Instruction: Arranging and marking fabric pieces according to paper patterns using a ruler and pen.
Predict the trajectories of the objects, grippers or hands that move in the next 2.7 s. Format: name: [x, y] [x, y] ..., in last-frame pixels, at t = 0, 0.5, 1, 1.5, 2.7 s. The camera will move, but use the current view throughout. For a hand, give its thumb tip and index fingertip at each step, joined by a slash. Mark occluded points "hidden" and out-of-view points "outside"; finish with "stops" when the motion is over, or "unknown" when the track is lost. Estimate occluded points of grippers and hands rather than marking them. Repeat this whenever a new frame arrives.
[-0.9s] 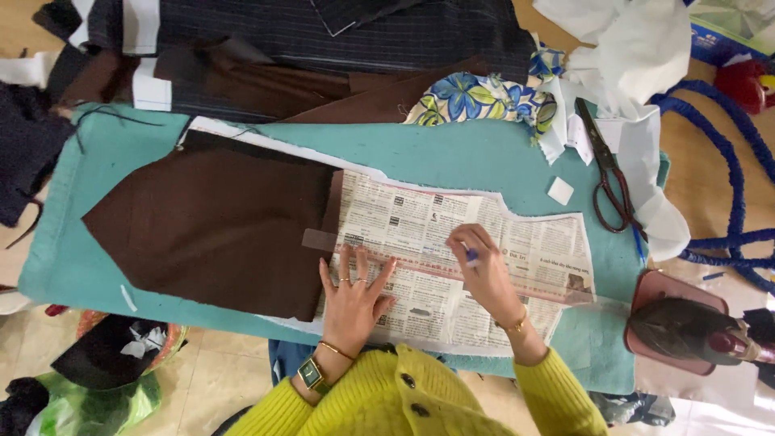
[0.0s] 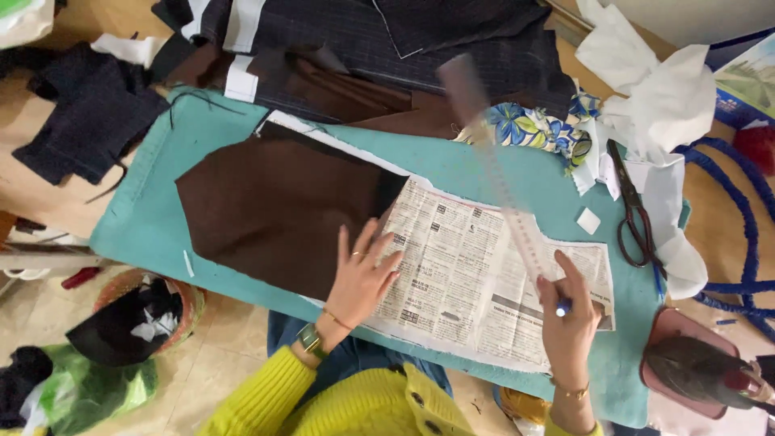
clear plastic ruler: [506, 191] [430, 260] [378, 254] stops
blue pen: [563, 306] [409, 362] [337, 356] stops
left hand: [396, 271]/[399, 255] [379, 226]/[374, 211] [386, 233]/[401, 202] [384, 233]/[398, 203] [381, 242]/[398, 204]
right hand: [545, 283]/[555, 257] [395, 343]/[432, 324] [333, 336]/[368, 320] [333, 341]/[363, 317] [329, 346]/[361, 327]

